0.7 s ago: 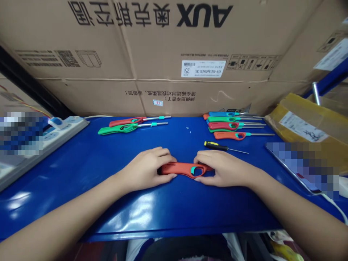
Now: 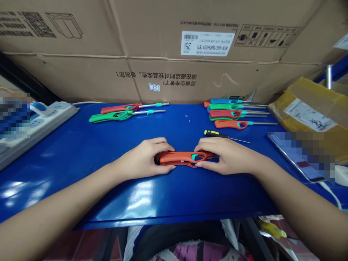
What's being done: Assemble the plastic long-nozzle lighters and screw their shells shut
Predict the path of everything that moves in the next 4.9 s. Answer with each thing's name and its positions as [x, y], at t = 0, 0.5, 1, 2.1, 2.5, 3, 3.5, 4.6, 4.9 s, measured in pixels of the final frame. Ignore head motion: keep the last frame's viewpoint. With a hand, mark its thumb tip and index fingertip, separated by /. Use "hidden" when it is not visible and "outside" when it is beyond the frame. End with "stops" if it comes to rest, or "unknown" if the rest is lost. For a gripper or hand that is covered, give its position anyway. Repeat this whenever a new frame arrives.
orange lighter shell half: [182, 157] [181, 152] [182, 154] [189, 186] stops
orange lighter shell half: [183, 164] [182, 162] [182, 163] [181, 157] [182, 154] [182, 153] [182, 154] [184, 154] [186, 151]
clear lighter fuel tank: hidden hidden hidden [172, 150] [174, 155] [175, 159] [175, 165] stops
teal lighter trigger: [194, 157] [192, 159] [195, 156] [191, 155] [195, 161] [197, 165] [198, 170] [200, 167] [200, 166]
left hand: [173, 166]/[176, 156] [173, 156]/[176, 151] [171, 152]/[178, 148] [176, 153]/[175, 150] [176, 161]/[179, 155] [178, 165]/[180, 159] [177, 171]/[178, 167] [173, 170]/[178, 160] [172, 170]/[183, 156]
right hand: [198, 165]/[198, 159] [198, 156]/[195, 153] [200, 151]/[196, 151] [194, 155]/[197, 154] [197, 157]/[199, 159] [192, 161]/[194, 163] [195, 167]/[199, 171] [200, 164]/[202, 167] [199, 160]/[201, 163]

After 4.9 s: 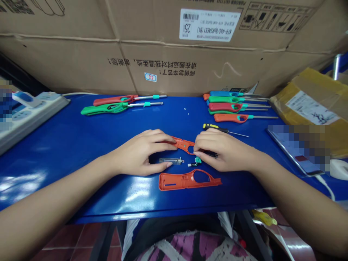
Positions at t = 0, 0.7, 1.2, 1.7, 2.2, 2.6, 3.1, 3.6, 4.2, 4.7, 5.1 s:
orange lighter shell half: [186, 181] [186, 181] [186, 181] [186, 181] [186, 181] [185, 180] [183, 166] [183, 161] [182, 159] stops
orange lighter shell half: [183, 145] [182, 135] stops
clear lighter fuel tank: [170, 161] [170, 161] [171, 151] [169, 152] [165, 148] [171, 143] stops
teal lighter trigger: [198, 160] [194, 152] [194, 152] [194, 152] [193, 154] [189, 148] [192, 142] stops
metal lighter nozzle with teal collar: hidden hidden [240, 149] [240, 149] [218, 155] [219, 153] [219, 150] [220, 147] [222, 156] stops
left hand: [169, 164]/[180, 150] [172, 165]/[176, 156] [173, 155]/[177, 150] [173, 155]/[178, 151] [170, 151]/[177, 145] [175, 193]/[179, 172] [172, 173]/[173, 164] [171, 168]/[172, 160] [171, 166]/[172, 158] [174, 167]/[175, 157] [175, 160]/[174, 161]
right hand: [196, 154]/[199, 158] [199, 142]/[193, 140] [188, 158]/[187, 153] [189, 154]/[188, 152] [203, 157]/[193, 152] [198, 149]/[191, 146] [208, 143]/[211, 145] [216, 150]/[216, 149] [220, 158]/[218, 159] [211, 162]/[213, 159] [214, 161]/[214, 160]

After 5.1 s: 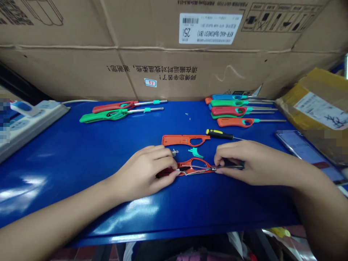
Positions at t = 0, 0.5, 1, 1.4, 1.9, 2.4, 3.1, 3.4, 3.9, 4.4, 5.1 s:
teal lighter trigger: [195, 152] [195, 152] [195, 152] [195, 152] [195, 152] [195, 152] [195, 152] [195, 152] [196, 152] [195, 166] [192, 166]
metal lighter nozzle with teal collar: [229, 167] [217, 168] [222, 168] [225, 168] [224, 170] [228, 172] [229, 167] [231, 165] [217, 170] [226, 168] [220, 167]
left hand: [178, 171]/[176, 172] [177, 170]/[177, 169] [181, 174]/[181, 172] [181, 173]/[180, 173] [179, 173]/[180, 173] [176, 170]/[176, 170] [178, 170]/[178, 169] [178, 170]/[178, 170] [177, 171]/[178, 170] [177, 170]/[178, 169] [180, 169]/[183, 166]
right hand: [221, 171]/[221, 170] [205, 155]/[205, 153] [203, 165]/[207, 162] [206, 173]/[208, 171] [207, 172]/[209, 172] [215, 176]/[210, 172] [224, 171]/[220, 173] [224, 170]/[217, 172] [205, 155]/[205, 156] [208, 168]/[210, 171] [203, 170]/[205, 173]

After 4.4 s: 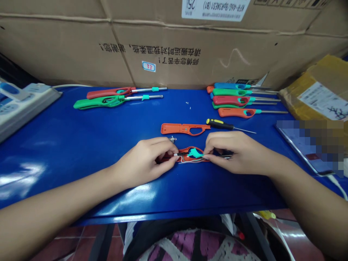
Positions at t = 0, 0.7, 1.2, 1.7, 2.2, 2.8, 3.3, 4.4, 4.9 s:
metal lighter nozzle with teal collar: [226, 156] [218, 156] [217, 155] [217, 156] [218, 156] [218, 159] [219, 160] [220, 162] [221, 161]
left hand: [176, 158]/[177, 157] [179, 157]/[182, 155] [178, 154]/[185, 151] [178, 159]/[184, 153] [180, 162]/[184, 154] [181, 163]/[184, 155] [181, 163]/[187, 153] stops

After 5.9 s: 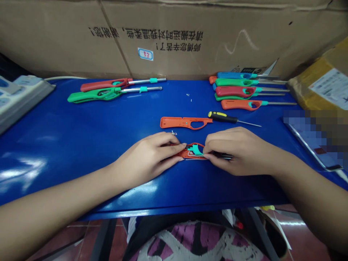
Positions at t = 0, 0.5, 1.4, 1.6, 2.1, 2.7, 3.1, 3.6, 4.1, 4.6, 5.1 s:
metal lighter nozzle with teal collar: [225, 157] [226, 158] [224, 158] [223, 158] hidden hidden hidden hidden hidden hidden [222, 148]
right hand: [210, 154]/[210, 159] [210, 154]/[211, 160] [209, 155]/[210, 161] [207, 155]/[210, 161] [206, 154]/[207, 157] [207, 154]/[208, 156] [206, 156]/[208, 159] [209, 153]/[211, 160] [205, 152]/[204, 156] [200, 146]/[202, 147] [211, 152]/[209, 154]

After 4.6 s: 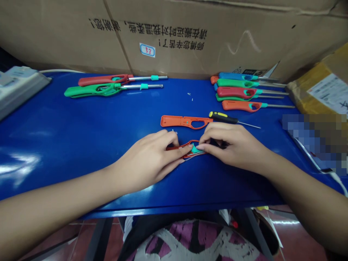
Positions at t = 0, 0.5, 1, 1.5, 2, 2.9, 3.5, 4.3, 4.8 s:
orange lighter shell half: [184, 152] [184, 151] [186, 150] [187, 149] [188, 147] [182, 145] [180, 147] stops
clear lighter fuel tank: [173, 132] [173, 132] [173, 132] [173, 132] [173, 132] [173, 132] [162, 134] [164, 131] [169, 137]
teal lighter trigger: [195, 149] [194, 149] [194, 150] [194, 148] [195, 147] [191, 144] [190, 146] [190, 146] [189, 143]
metal lighter nozzle with teal collar: hidden [223, 148] [229, 145] [226, 144] [227, 140] hidden hidden [254, 148] [247, 145]
left hand: [183, 160]/[192, 150] [183, 159]/[190, 150] [182, 159]/[192, 149] [182, 158]/[192, 148] [182, 156]/[192, 147] [179, 154]/[184, 146] [165, 134]/[161, 130] [169, 134]/[165, 130] [174, 140]/[174, 144]
right hand: [201, 146]/[203, 147] [212, 153]/[210, 154] [220, 146]/[219, 153] [216, 148]/[216, 151] [212, 146]/[218, 146] [205, 148]/[208, 151] [202, 151]/[189, 146] [199, 153]/[187, 146] [194, 151]/[190, 151]

